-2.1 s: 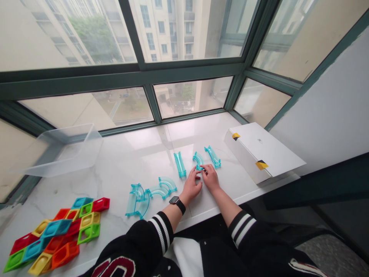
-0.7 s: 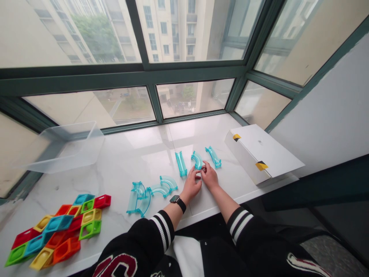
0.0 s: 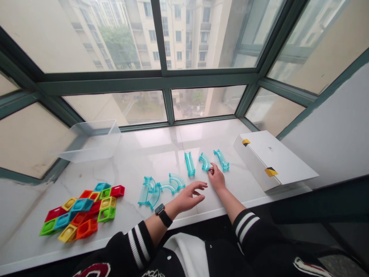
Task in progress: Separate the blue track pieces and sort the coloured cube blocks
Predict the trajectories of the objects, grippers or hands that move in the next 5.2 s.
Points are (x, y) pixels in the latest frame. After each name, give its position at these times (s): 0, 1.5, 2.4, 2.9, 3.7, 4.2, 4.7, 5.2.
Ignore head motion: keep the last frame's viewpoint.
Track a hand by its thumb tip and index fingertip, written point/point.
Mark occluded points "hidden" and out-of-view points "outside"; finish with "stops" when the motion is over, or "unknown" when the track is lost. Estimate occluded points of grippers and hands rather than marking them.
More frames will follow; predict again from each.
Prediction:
curved translucent blue track piece: (151, 184) (151, 184) (151, 184) (151, 184) (151, 183) (152, 179) (175, 184) (189, 172)
left hand: (205, 196)/(208, 187) (134, 202)/(131, 195) (139, 202)/(137, 195) (138, 202)/(134, 196) (150, 191)/(149, 194) (149, 190)/(149, 193) (171, 194)/(171, 198) (190, 186)/(191, 185)
right hand: (210, 172)/(210, 164) (223, 169)/(232, 162) (221, 169)/(229, 163) (223, 170)/(232, 165) (220, 182)/(223, 177) (220, 183)/(220, 180) (184, 201)/(182, 187) (197, 188)/(196, 187)

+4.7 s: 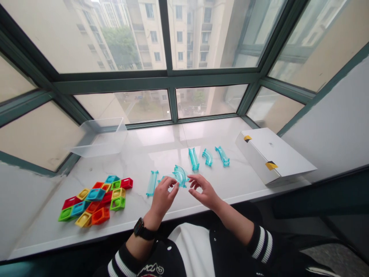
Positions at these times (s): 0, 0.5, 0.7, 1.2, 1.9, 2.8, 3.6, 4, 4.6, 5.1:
curved translucent blue track piece: (181, 175) (194, 164) (204, 158) (210, 151) (208, 154) stops
left hand: (178, 184)/(177, 187) (195, 176)/(196, 176) (205, 176)/(206, 166) (215, 170)/(210, 158) (215, 171)/(206, 159) (215, 171)/(206, 159) (215, 173)/(206, 161) (180, 173)/(180, 169) (154, 190)/(147, 186) (157, 190)/(151, 189)
right hand: (190, 190)/(188, 177) (201, 178)/(200, 178) (211, 171)/(209, 170) (216, 161)/(214, 160) (212, 162)/(210, 161) (212, 164)/(210, 158) (212, 169)/(214, 162) (214, 169)/(214, 168) (213, 175)/(214, 174) (213, 175)/(212, 172)

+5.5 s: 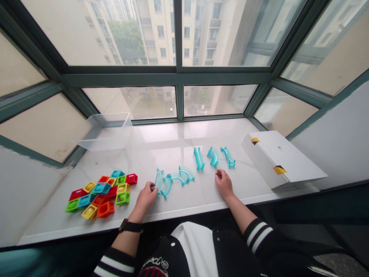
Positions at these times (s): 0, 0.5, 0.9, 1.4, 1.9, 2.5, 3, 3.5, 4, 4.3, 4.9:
straight translucent blue track piece: (158, 179) (156, 176) (176, 178) (190, 174) (194, 170) (200, 157) stops
left hand: (156, 188)/(155, 187) (154, 183)/(152, 178) (176, 188)/(175, 179) (191, 188)/(187, 177) (194, 186)/(192, 176) (202, 173)/(202, 165) (202, 171)/(200, 162) (202, 172)/(199, 162) (201, 173)/(199, 163) (202, 173)/(200, 163) (193, 170)/(191, 160)
right hand: (217, 176)/(216, 172) (217, 177)/(215, 175) (217, 180)/(213, 180) (194, 192)/(191, 187) (200, 184)/(197, 182) (206, 165)/(203, 164) (204, 164)/(201, 162) (204, 163)/(201, 162) (204, 164)/(201, 160) (204, 164)/(201, 160) (208, 169)/(206, 161)

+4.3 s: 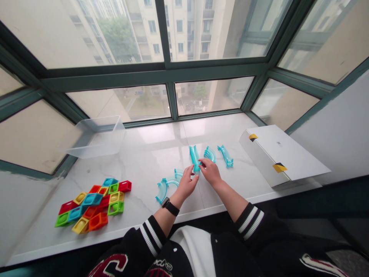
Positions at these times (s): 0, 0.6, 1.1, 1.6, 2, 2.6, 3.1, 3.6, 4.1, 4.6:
curved translucent blue track piece: (163, 191) (163, 191) (163, 191) (163, 191) (155, 193) (152, 189) (153, 191) (163, 186) (181, 181) (188, 170)
left hand: (198, 176)/(196, 165) (189, 173)/(186, 162) (150, 186)/(148, 181) (157, 198)/(157, 198) (150, 197)/(149, 198) (146, 192)/(145, 193) (151, 193)/(152, 191) (156, 191)/(156, 190) (178, 193)/(178, 192) (188, 196)/(188, 183)
right hand: (201, 165)/(197, 161) (204, 171)/(202, 163) (206, 190)/(202, 188) (203, 192)/(199, 190) (202, 192)/(199, 190) (203, 192)/(199, 191) (203, 191)/(199, 191) (199, 190)/(195, 189) (181, 201)/(180, 195) (195, 187)/(193, 186)

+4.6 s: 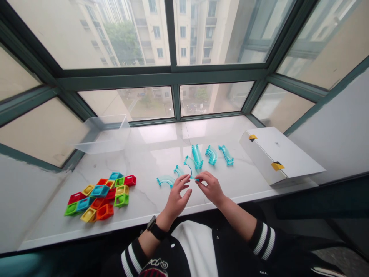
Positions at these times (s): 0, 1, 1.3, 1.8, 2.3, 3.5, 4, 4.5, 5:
curved translucent blue track piece: (191, 165) (212, 151) stops
left hand: (190, 189)/(191, 177) (220, 168)/(213, 154) (220, 167)/(211, 154) (220, 167)/(212, 155) (219, 168)/(211, 156) (218, 168)/(209, 154) (217, 169)/(209, 155) (217, 169)/(209, 155) (217, 175)/(210, 160)
right hand: (197, 181)/(195, 180) (218, 158)/(214, 158) (216, 158)/(213, 158) (215, 159)/(212, 158) (215, 159)/(212, 158) (216, 160)/(213, 155) (217, 160)/(213, 156) (217, 161)/(213, 156) (218, 163)/(217, 155)

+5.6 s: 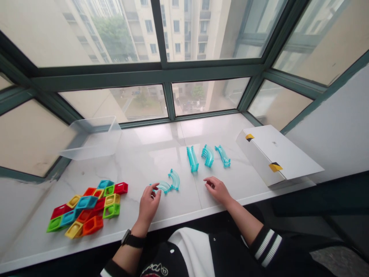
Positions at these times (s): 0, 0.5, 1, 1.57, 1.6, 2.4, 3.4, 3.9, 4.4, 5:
curved translucent blue track piece: (163, 186) (160, 188) (165, 189) (172, 192) stops
curved translucent blue track piece: (175, 179) (175, 182) (188, 185) (188, 184) (188, 184) (188, 184) (210, 150) stops
left hand: (160, 190)/(160, 184) (165, 197)/(167, 191) (165, 199)/(167, 196) (170, 201)/(170, 190) stops
right hand: (208, 184)/(204, 182) (183, 195)/(178, 189) (197, 193)/(195, 192) (199, 194)/(197, 193) (199, 194)/(197, 193) (198, 194)/(196, 194) (215, 158)/(214, 158) stops

